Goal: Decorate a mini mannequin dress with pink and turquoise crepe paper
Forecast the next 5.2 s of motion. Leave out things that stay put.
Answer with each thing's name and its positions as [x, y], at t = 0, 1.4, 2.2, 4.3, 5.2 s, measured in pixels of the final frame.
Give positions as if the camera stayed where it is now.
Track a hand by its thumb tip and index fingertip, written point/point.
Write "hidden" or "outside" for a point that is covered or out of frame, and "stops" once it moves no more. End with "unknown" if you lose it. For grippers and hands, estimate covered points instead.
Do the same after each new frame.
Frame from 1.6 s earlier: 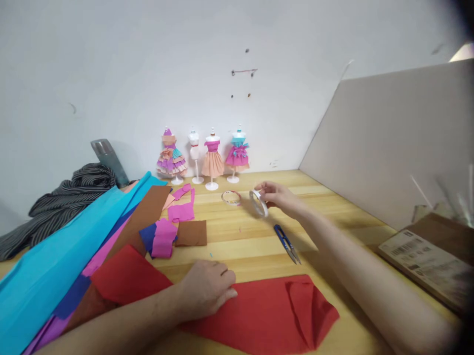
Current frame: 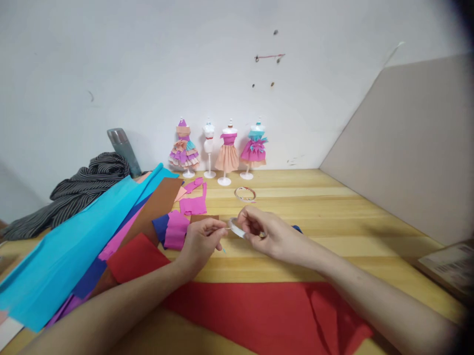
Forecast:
white tape roll: [238, 229] [261, 203] [258, 212] hidden [279, 226]
long red crepe paper strip: [244, 312] [244, 312] [244, 312] [246, 334] [204, 314]
left hand: [226, 230]/[225, 229] [228, 230]/[224, 234] [239, 242]/[233, 252] [169, 310]/[181, 302] [151, 319]/[161, 308]
right hand: [251, 236]/[248, 232] [248, 218]/[237, 210] [248, 223]/[238, 217] [265, 224]/[244, 206] [251, 252]/[250, 259]

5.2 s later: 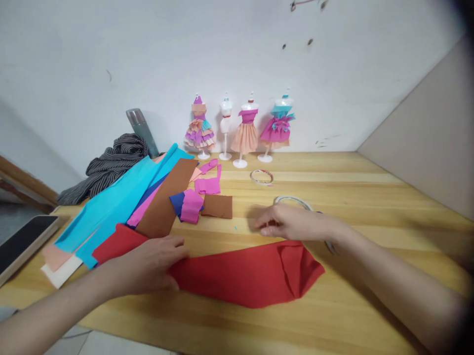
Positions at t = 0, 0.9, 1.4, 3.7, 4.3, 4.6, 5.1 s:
long red crepe paper strip: [215, 274] [188, 246] [193, 247] [206, 255] [234, 229] [231, 223] [230, 223]
right hand: [262, 229]/[261, 235] [277, 227]/[280, 226] [266, 204]/[260, 193] [288, 179]/[293, 178] [279, 178]/[275, 171] [273, 180]/[269, 176] [273, 181]/[267, 181]

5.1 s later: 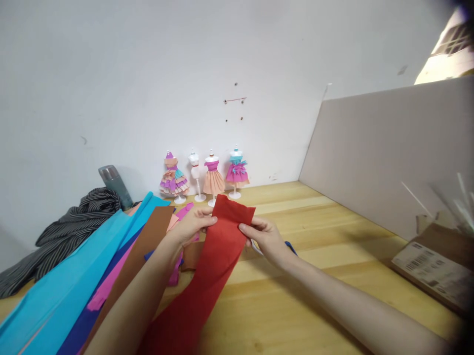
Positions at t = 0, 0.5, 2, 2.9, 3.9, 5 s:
long red crepe paper strip: [204, 283] [205, 283] [204, 284] [201, 288] [198, 285] [196, 299]
left hand: [220, 221]/[226, 217] [215, 217]/[220, 211] [216, 216]/[217, 212] [219, 224]/[211, 218] [222, 215]/[223, 210] [224, 222]/[216, 229]
right hand: [239, 227]/[236, 227] [246, 231]/[238, 225] [243, 230]/[236, 226] [242, 235]/[237, 238] [235, 231]/[231, 222] [232, 234]/[236, 238]

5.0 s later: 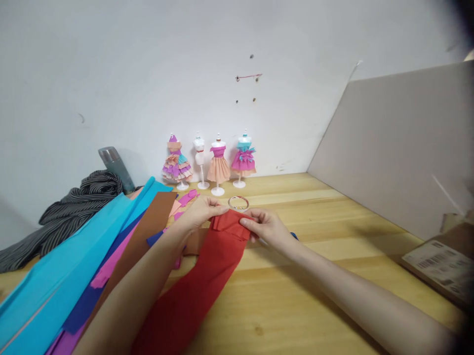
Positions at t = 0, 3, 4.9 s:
long red crepe paper strip: [199, 284] [272, 256] [100, 270]
small folded magenta crepe paper piece: [176, 254] [176, 254] [192, 226]
right hand: [238, 222]/[241, 226] [275, 189]/[274, 191] [202, 218]/[196, 215]

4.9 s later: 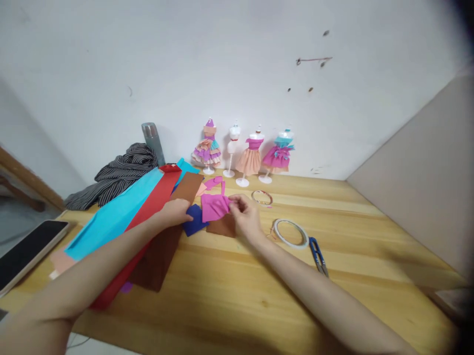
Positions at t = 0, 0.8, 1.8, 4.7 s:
long red crepe paper strip: [142, 222] [142, 222] [142, 222] [210, 263]
small brown crepe paper piece: [221, 227] [221, 226] [279, 180] hidden
small folded magenta crepe paper piece: [216, 207] [212, 198] stops
small dark blue crepe paper piece: hidden [186, 222] [227, 226] [227, 226]
right hand: [230, 204]/[224, 199] [230, 230]/[231, 235] [283, 178]/[280, 181] [276, 219]/[273, 213]

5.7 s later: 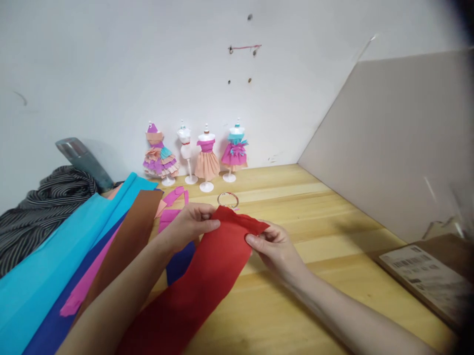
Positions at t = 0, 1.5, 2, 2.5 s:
long red crepe paper strip: [194, 286] [195, 294] [193, 297] [194, 306]
right hand: [247, 236]/[243, 229] [240, 243]/[248, 259] [245, 233]/[256, 254] [236, 240]/[252, 258]

